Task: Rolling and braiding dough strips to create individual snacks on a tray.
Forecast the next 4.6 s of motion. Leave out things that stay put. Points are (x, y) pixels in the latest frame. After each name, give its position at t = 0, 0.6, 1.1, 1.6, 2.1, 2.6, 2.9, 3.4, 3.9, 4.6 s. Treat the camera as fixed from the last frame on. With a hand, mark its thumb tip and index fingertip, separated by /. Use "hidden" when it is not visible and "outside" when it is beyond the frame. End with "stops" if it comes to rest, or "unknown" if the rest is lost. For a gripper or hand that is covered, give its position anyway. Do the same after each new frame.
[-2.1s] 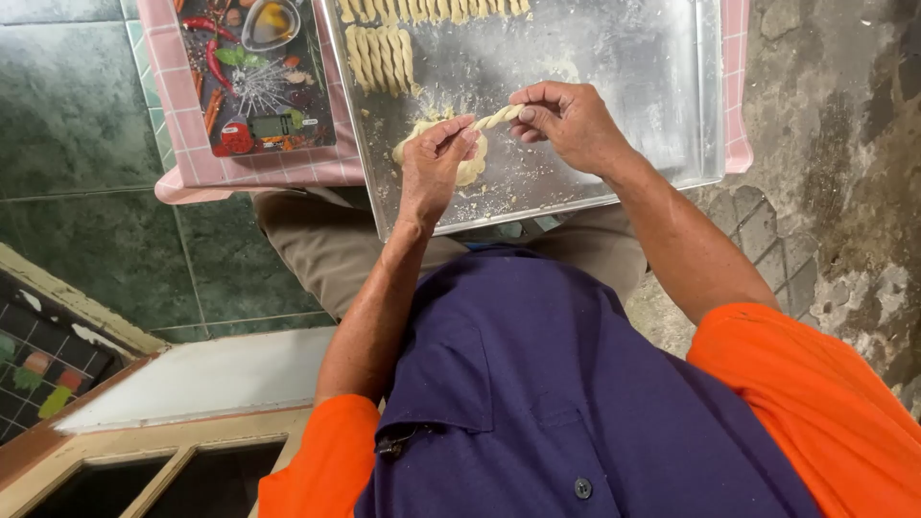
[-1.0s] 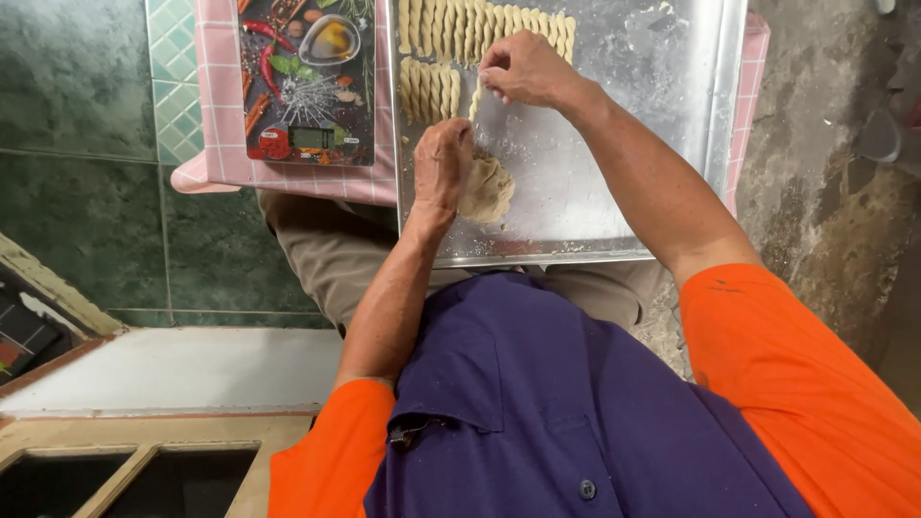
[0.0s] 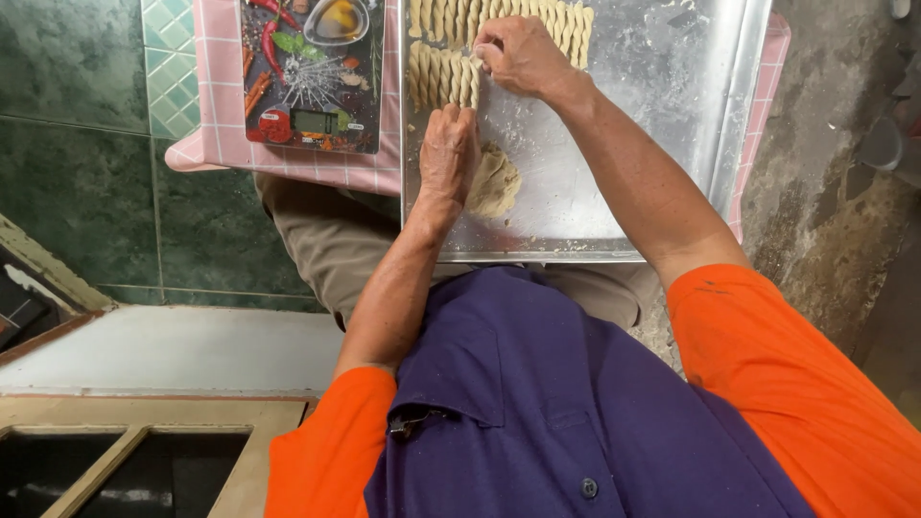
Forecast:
left hand: (458, 122)/(465, 128) (454, 136)/(465, 123) (495, 142)/(466, 128) (493, 147)/(466, 129) (492, 147)/(466, 124) (494, 149)/(469, 132) (497, 157)/(470, 134) (493, 156)/(475, 134) (495, 204)/(487, 153) (495, 204)/(491, 155)
right hand: (481, 47)/(481, 62) (499, 86)/(480, 78) (497, 130)/(472, 117) (506, 101)/(486, 72) (504, 73)/(474, 54) (501, 123)/(485, 113) (496, 122)/(479, 113) (490, 142)/(479, 137) (505, 177)/(498, 156) (508, 185)/(509, 179)

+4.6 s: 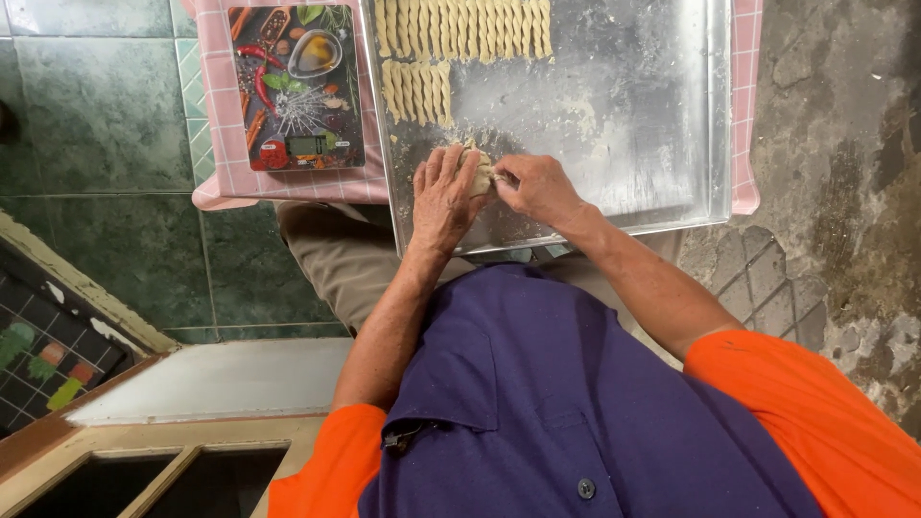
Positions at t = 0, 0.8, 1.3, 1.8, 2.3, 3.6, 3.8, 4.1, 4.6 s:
small dough portion: (494, 174) (524, 186) (517, 188) (503, 178) (513, 192) (301, 78) stops
tiny dough scrap: hidden hidden hidden (534, 175) hidden (553, 154) stops
left hand: (487, 203)/(475, 157) (521, 198)/(521, 178) (514, 197)/(514, 187) (502, 184)/(501, 158) (512, 188)/(512, 175) (219, 77)/(237, 59) (233, 71)/(246, 54) (244, 66)/(255, 50) (308, 93)/(295, 72)
right hand: (497, 184)/(497, 177) (518, 186)/(519, 175) (514, 189)/(518, 178) (529, 169)/(528, 165) (513, 195)/(513, 184) (563, 135)/(557, 131) stops

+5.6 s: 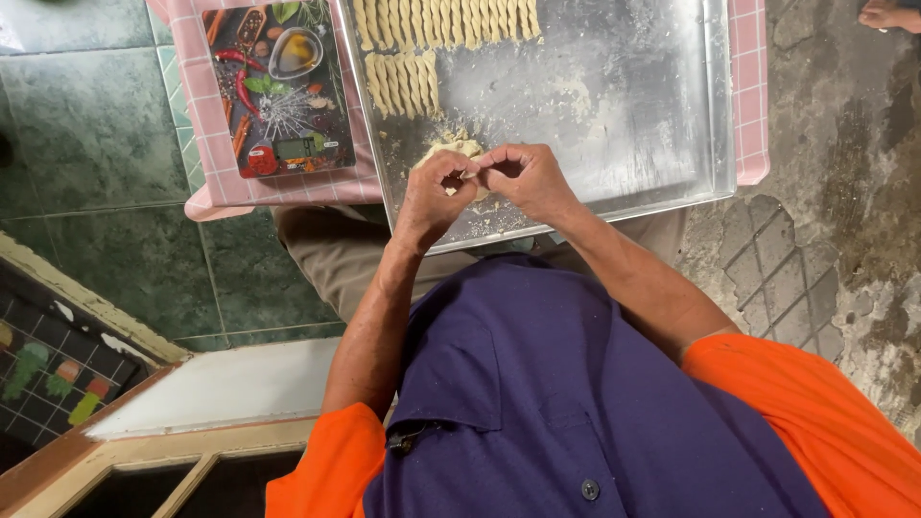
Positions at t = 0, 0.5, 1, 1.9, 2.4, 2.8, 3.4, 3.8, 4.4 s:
large dough lump: (452, 152) (452, 152) (452, 152) (452, 152) (452, 152) (452, 152) (464, 167) (450, 159) (450, 159)
small dough portion: (472, 170) (280, 81) (274, 79) (274, 79) (274, 79) (279, 73) (446, 182) (493, 183) (502, 183)
dough scrap: (527, 161) (527, 161) (527, 161) (527, 161) (527, 161) (502, 177) hidden hidden hidden
left hand: (474, 180)/(476, 167) (285, 79)/(277, 65) (198, 113)/(205, 85) (220, 118)/(186, 81) (271, 93)/(241, 70) (280, 76)/(276, 77) (455, 179)/(450, 173) (493, 187)/(484, 174) (500, 180)/(499, 170)
right hand: (476, 177)/(473, 166) (534, 123)/(524, 113) (539, 124)/(535, 110) (537, 126)/(533, 112) (536, 127)/(533, 112) (502, 175)/(495, 160) (487, 179)/(487, 150) (490, 183)/(487, 174) (497, 186)/(498, 190)

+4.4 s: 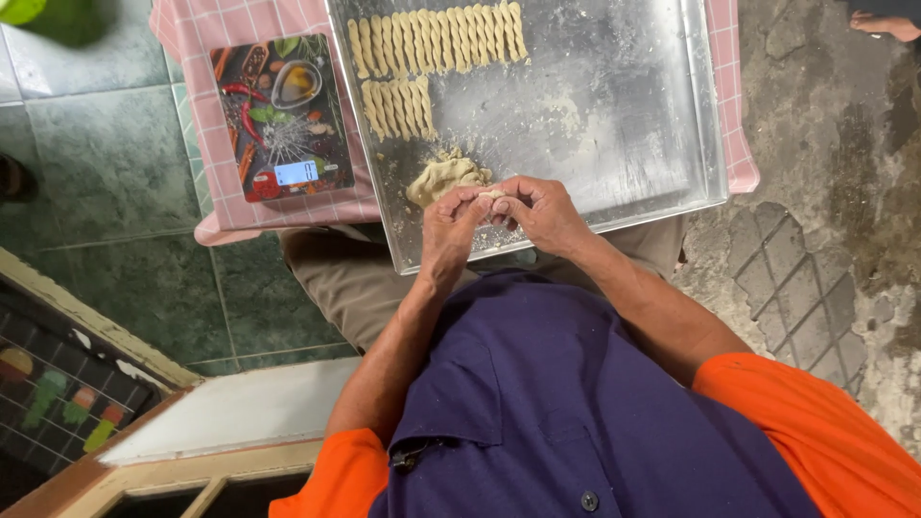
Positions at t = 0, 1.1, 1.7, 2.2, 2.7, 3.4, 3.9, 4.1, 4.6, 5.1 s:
small dough portion: (492, 197) (501, 193) (502, 186) (498, 176) (493, 179) (502, 188) hidden hidden hidden (569, 108)
left hand: (492, 195)/(491, 186) (490, 195)/(499, 199) (498, 173)/(508, 201) (495, 180)/(487, 170) (484, 174)/(489, 178) (508, 198)/(499, 188) (501, 200)/(491, 194) (479, 194)/(495, 190) (494, 200)/(489, 176) (491, 186)/(481, 186)
right hand: (490, 201)/(492, 204) (507, 192)/(512, 182) (491, 193)/(493, 177) (501, 177)/(502, 171) (495, 184)/(496, 174) (500, 189)/(503, 182) (535, 150)/(551, 122) (542, 89)/(562, 44) (510, 163)/(517, 106) (537, 38)/outside

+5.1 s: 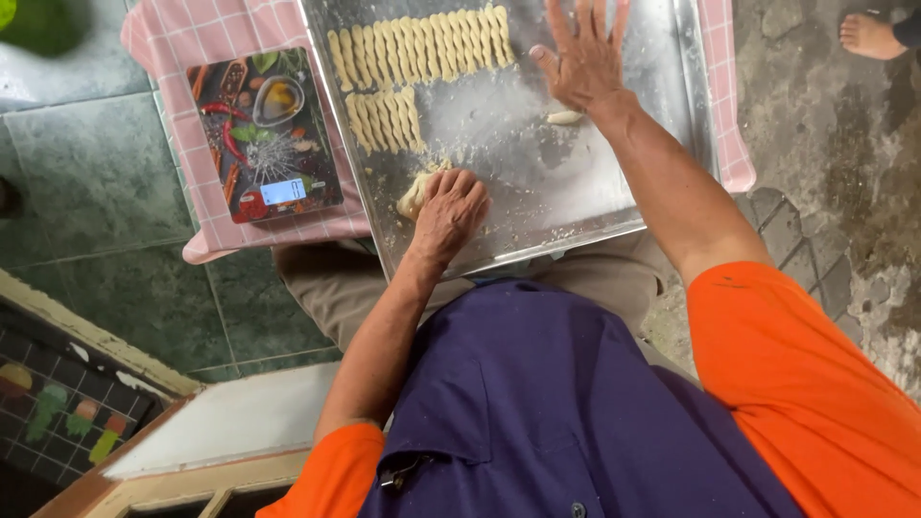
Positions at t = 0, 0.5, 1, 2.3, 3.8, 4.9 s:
left hand: (485, 199)/(475, 199) (474, 201)/(482, 193) (482, 200)/(482, 196) (479, 205)/(491, 183) (477, 205)/(492, 183) (496, 187)/(475, 157)
right hand: (529, 45)/outside (501, 157)/(515, 96) (498, 147)/(504, 85) (511, 67)/(526, 5) (526, 79)/(550, 18) (497, 161)/(500, 97)

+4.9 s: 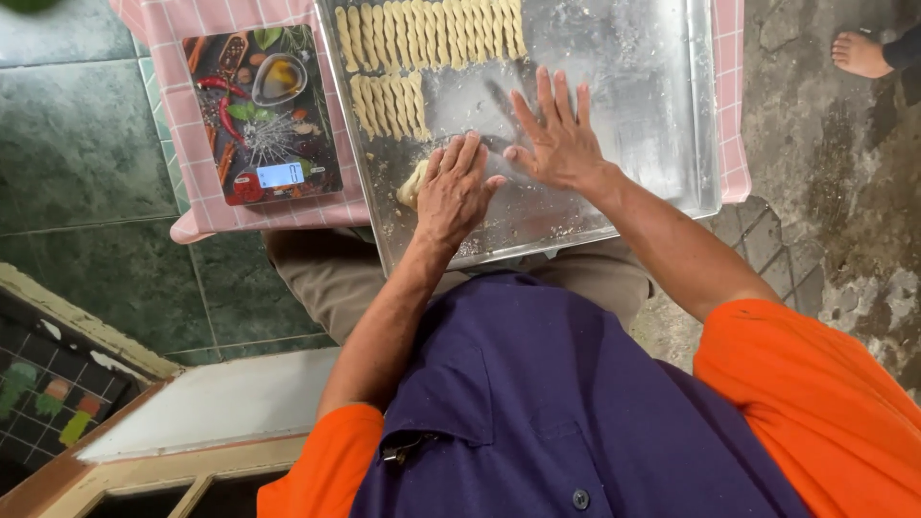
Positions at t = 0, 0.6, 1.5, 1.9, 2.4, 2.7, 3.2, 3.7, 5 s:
left hand: (504, 181)/(483, 149) (497, 174)/(483, 147) (494, 177)/(483, 147) (495, 179)/(483, 148) (494, 177)/(485, 145) (495, 179)/(484, 148) (496, 178)/(485, 146) (492, 177)/(485, 145) (485, 182)/(483, 146)
right hand: (506, 154)/(513, 89) (503, 100)/(518, 32) (506, 130)/(534, 70) (520, 94)/(539, 42) (507, 154)/(537, 105) (522, 97)/(545, 47) (501, 156)/(530, 106) (542, 30)/outside (514, 100)/(536, 46)

